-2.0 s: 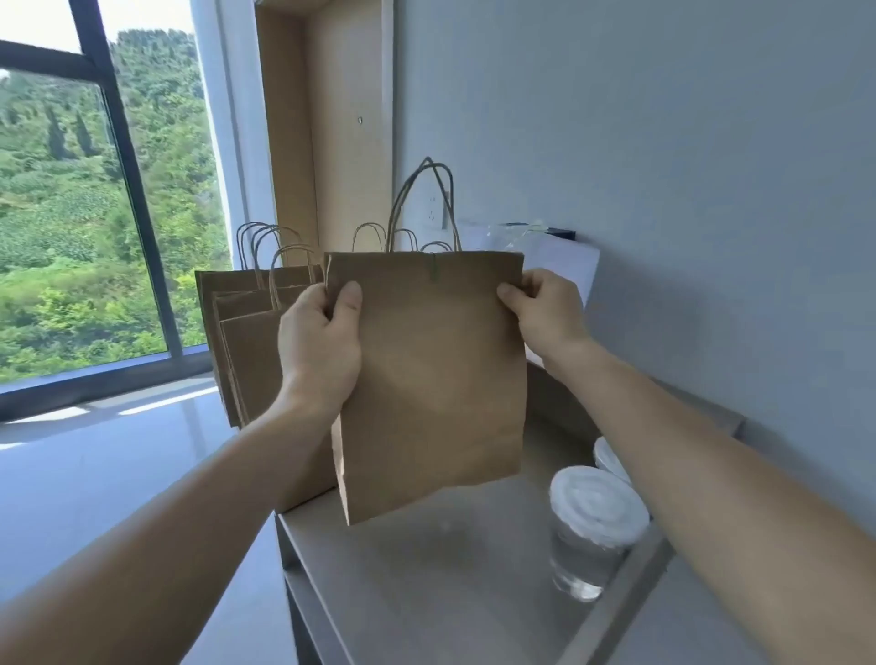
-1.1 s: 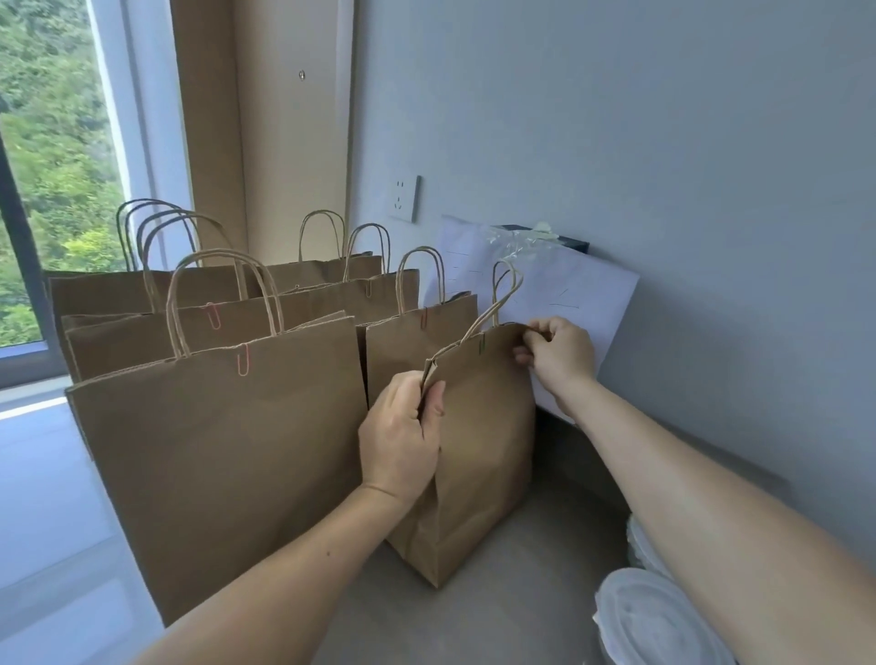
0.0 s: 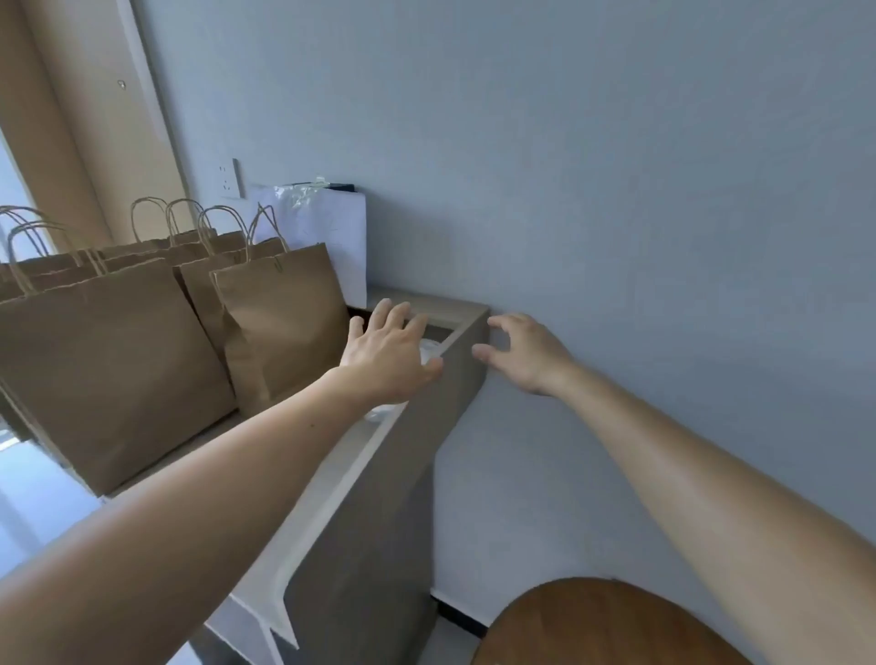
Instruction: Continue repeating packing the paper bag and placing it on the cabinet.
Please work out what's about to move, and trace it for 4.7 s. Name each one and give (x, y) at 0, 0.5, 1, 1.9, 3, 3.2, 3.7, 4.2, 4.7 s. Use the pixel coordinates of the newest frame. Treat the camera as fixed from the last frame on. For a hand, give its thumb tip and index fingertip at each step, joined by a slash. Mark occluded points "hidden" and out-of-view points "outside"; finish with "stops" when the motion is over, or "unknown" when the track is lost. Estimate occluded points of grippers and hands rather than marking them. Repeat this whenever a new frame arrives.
left hand: (438, 355)/(422, 316) (617, 494)/(596, 429) outside/(846, 583) outside outside/(844, 625) outside/(748, 640) outside outside outside
right hand: (473, 348)/(491, 318) (666, 496)/(694, 455) outside outside outside outside outside outside outside

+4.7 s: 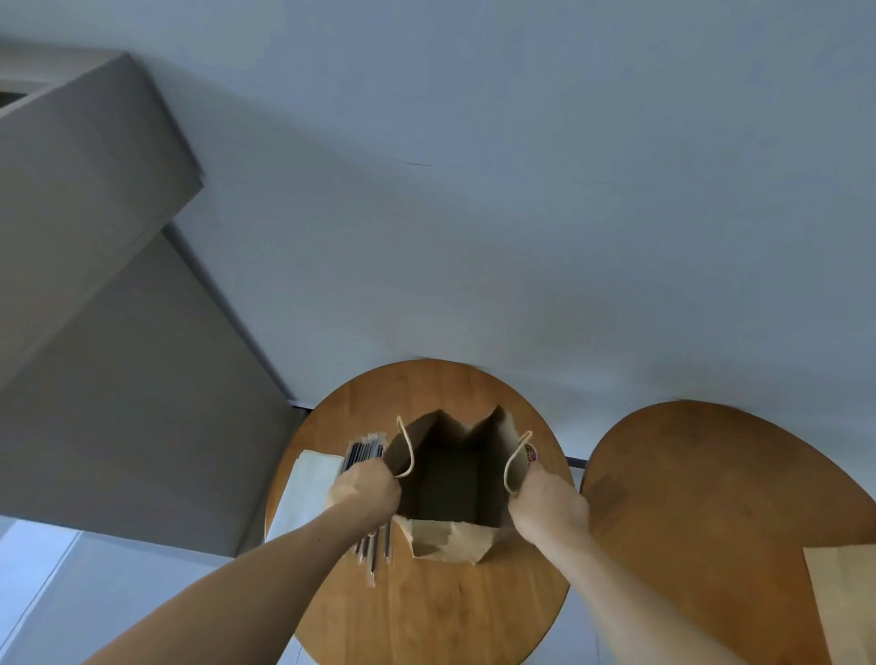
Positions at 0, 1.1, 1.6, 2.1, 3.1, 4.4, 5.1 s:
brown paper bag with handles: (454, 487) (450, 517) stops
clear plastic cup with lid: hidden outside outside outside outside (463, 376) (458, 458)
left hand: (384, 476)/(385, 491) (356, 365)/(336, 318) (82, 217)/(48, 142) outside outside (414, 502)/(428, 424) (402, 485)/(410, 512)
right hand: (513, 486)/(520, 486) (413, 368)/(426, 331) (180, 230)/(204, 176) outside outside (444, 389)/(467, 320) (456, 499)/(441, 418)

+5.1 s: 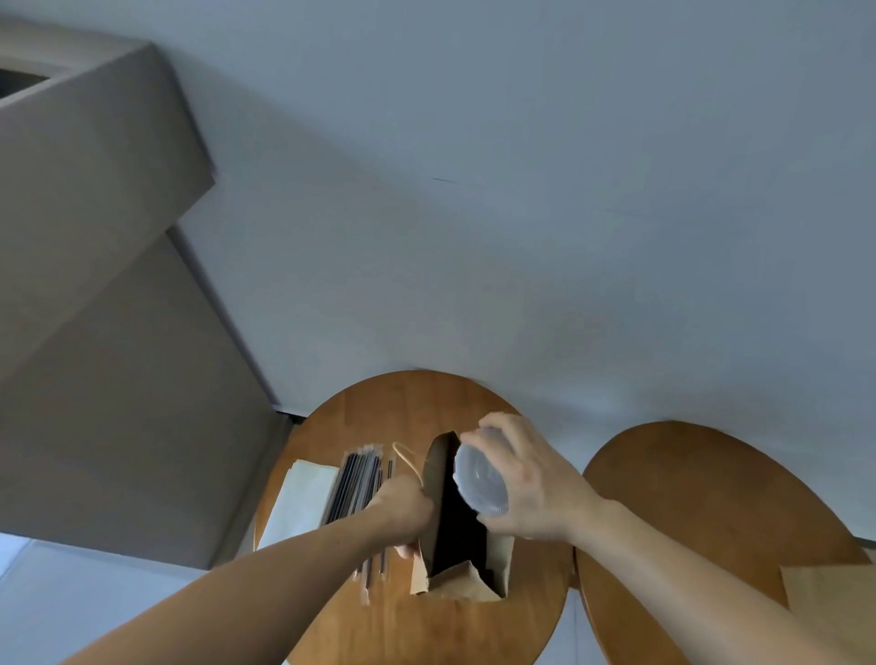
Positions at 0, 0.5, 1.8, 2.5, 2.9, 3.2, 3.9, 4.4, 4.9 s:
brown paper bag with handles: (460, 535) (465, 521) (439, 514) stops
clear plastic cup with lid: (482, 477) (446, 519) (433, 524) hidden hidden hidden hidden hidden hidden
wrapped black straw: hidden hidden hidden hidden (377, 490) (377, 490) (377, 490) (377, 490) (375, 512)
left hand: (412, 501)/(419, 529) (402, 501)/(401, 521) (380, 447)/(374, 414) (258, 471)/(257, 464) (265, 479)/(262, 474) (263, 492)/(266, 485) (273, 489)/(270, 486) (288, 487)/(293, 489) (294, 497)/(298, 501)
right hand: (476, 519)/(462, 436) (443, 554)/(437, 474) (405, 422)/(405, 428) (314, 462)/(308, 465) (309, 505)/(319, 517) (325, 500)/(327, 520) (318, 499)/(320, 491) (370, 511)/(382, 511) (375, 523)/(385, 521)

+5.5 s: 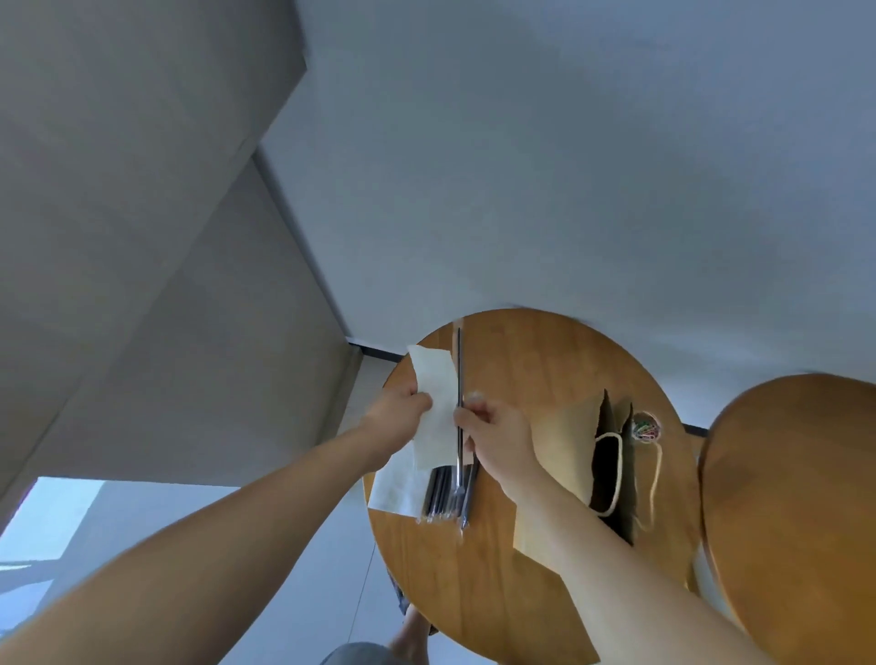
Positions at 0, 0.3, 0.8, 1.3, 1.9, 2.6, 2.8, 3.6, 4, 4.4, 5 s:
brown paper bag with handles: (582, 473) (582, 473) (582, 473) (582, 473) (581, 506) (597, 509) (603, 506) (600, 487) (600, 488) (604, 493) (588, 492)
white paper napkin: (435, 406) (471, 385) (607, 343) (707, 326) (612, 390) (591, 454) (616, 437) (571, 497) (600, 520) (639, 511) (639, 511)
wrapped black straw: (460, 404) (483, 400) (634, 349) (738, 331) (635, 420) (602, 454) (631, 433) (578, 488) (610, 528) (641, 511) (641, 511)
left hand: (424, 401)/(438, 402) (487, 382)/(488, 382) (620, 337)/(619, 326) (597, 349)/(590, 315) (573, 481)/(564, 492) (557, 480)/(568, 497) (575, 487)/(577, 509) (539, 485)/(541, 491) (560, 483)/(559, 494) (614, 511)/(587, 478) (603, 547)/(564, 516)
right hand: (456, 414)/(452, 420) (468, 399)/(483, 408) (595, 355)/(605, 335) (689, 333)/(701, 329) (631, 416)/(622, 403) (601, 458)/(600, 458) (620, 434)/(620, 436) (575, 492)/(576, 491) (577, 461)/(592, 446) (679, 401)/(678, 432) (650, 464)/(619, 493)

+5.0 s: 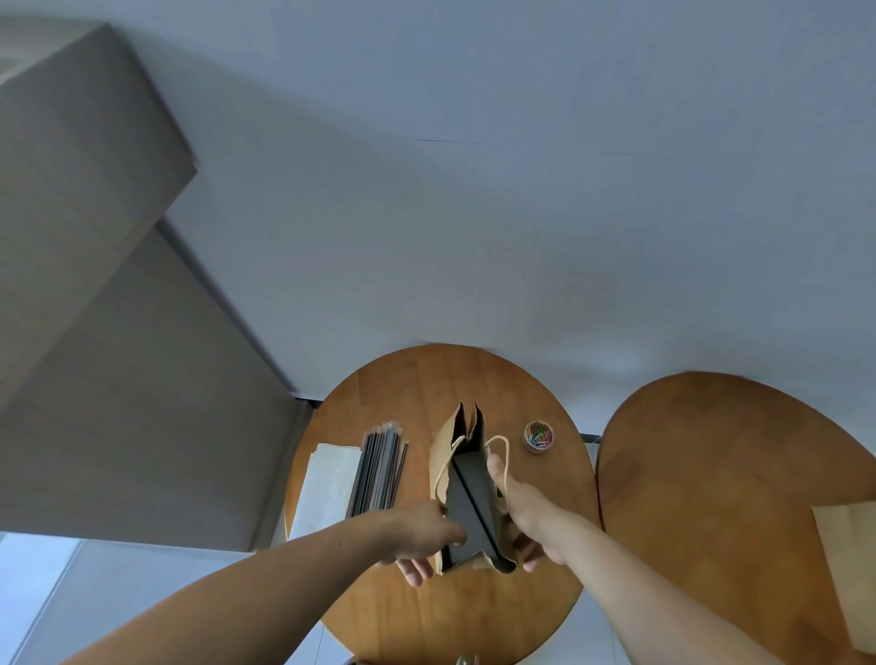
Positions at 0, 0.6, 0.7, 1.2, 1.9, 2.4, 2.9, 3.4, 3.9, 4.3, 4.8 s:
brown paper bag with handles: (469, 494) (478, 480) (479, 474) (472, 476) (471, 470) (480, 505) (496, 501) (506, 480) (507, 454) stops
left hand: (462, 532)/(443, 516) (443, 495)/(445, 515) (443, 497)/(446, 519) (456, 505)/(463, 533) (498, 521)/(480, 489) (453, 481)/(450, 498) (466, 466)/(452, 485) (473, 454)/(468, 464) (465, 444)/(467, 448) stops
right hand: (491, 453)/(493, 490) (488, 564)/(494, 528) (484, 570)/(500, 520) (475, 541)/(497, 529) (474, 556)/(468, 500) (489, 473)/(497, 436) (494, 470)/(500, 431) (545, 398)/(544, 420) (547, 430)/(538, 430) (542, 432)/(535, 432) (541, 434)/(530, 432)

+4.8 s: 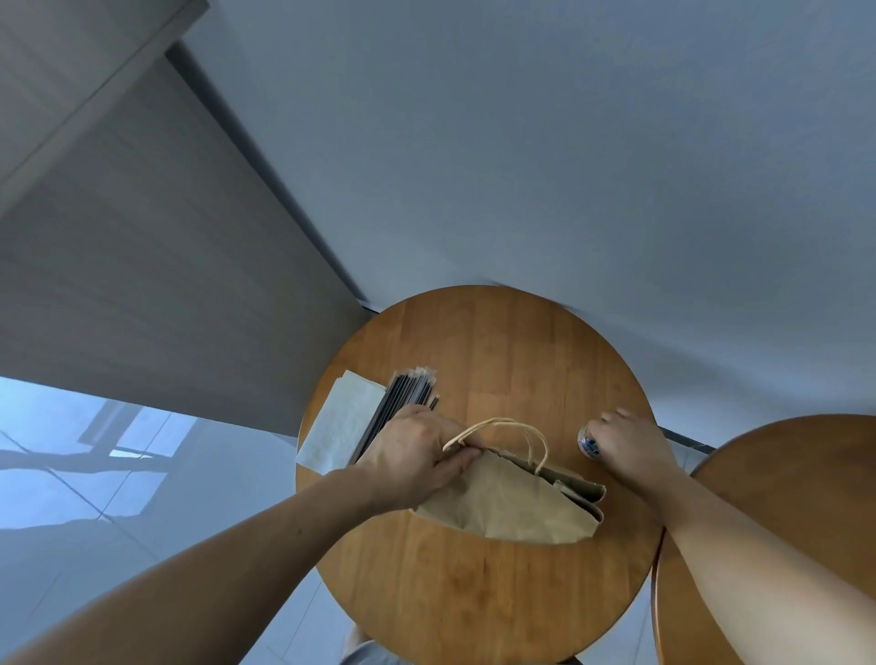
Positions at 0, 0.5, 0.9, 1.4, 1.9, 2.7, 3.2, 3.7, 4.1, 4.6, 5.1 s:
brown paper bag with handles: (509, 498) (508, 498) (503, 504) (489, 520) (486, 521) (480, 527) (472, 521) (470, 514) stops
small yellow paper clip: hidden hidden (600, 405) (546, 445) (514, 506) (499, 473) hidden hidden hidden (489, 448) (491, 450)
left hand: (473, 448)/(475, 452) (474, 445)/(473, 458) (481, 438)/(476, 447) (472, 455)/(445, 470) (473, 452)/(458, 460) (482, 469)/(481, 460) (484, 456)/(478, 454) (482, 443)/(470, 447) (478, 447)/(479, 449) (480, 445)/(481, 447) (482, 439)/(482, 440)
right hand: (606, 439)/(593, 431) (616, 431)/(607, 428) (607, 395)/(597, 389) (535, 459)/(557, 427) (523, 503)/(514, 481) (499, 452)/(499, 450) (510, 446)/(484, 429) (499, 444)/(470, 419) (500, 444)/(477, 419) (492, 436)/(486, 423) (498, 442)/(488, 425)

